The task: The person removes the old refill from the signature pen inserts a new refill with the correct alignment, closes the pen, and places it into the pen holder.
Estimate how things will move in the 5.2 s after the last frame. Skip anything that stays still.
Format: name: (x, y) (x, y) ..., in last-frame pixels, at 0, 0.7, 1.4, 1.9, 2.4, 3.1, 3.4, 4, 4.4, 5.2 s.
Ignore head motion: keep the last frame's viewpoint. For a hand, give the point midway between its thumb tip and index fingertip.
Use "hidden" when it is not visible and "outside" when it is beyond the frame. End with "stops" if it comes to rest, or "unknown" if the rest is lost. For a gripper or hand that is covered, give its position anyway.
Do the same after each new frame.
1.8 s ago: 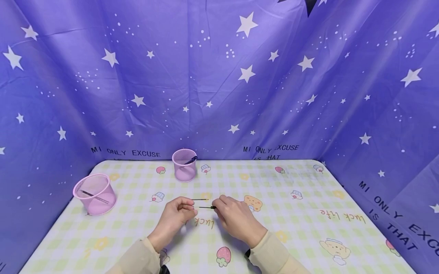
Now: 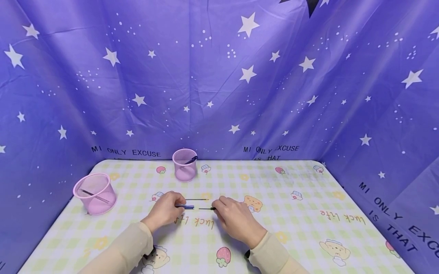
blue pen barrel: (185, 207) (185, 211) (185, 210) (184, 205) (187, 206) (187, 206) (187, 207) (191, 208) (194, 209) (200, 207)
left hand: (189, 208) (185, 214) (184, 213) (183, 209) (185, 208) (186, 208) (185, 209) (190, 210) (193, 210) (198, 208)

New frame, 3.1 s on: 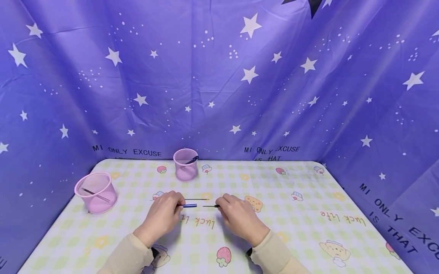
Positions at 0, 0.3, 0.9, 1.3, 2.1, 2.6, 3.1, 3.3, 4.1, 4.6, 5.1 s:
blue pen barrel: (188, 205) (188, 206) (192, 208) (195, 208) (201, 207) (203, 208) (204, 208) (204, 208) stops
left hand: (186, 207) (186, 208) (191, 210) (194, 210) (199, 208) (201, 209) (202, 209) (202, 209) (203, 210) stops

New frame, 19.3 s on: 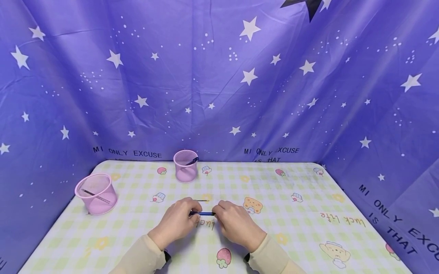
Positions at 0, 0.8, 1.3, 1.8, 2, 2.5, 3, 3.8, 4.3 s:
left hand: (205, 216) (199, 211) (197, 210) (198, 208) (200, 208) (204, 212) (208, 214) stops

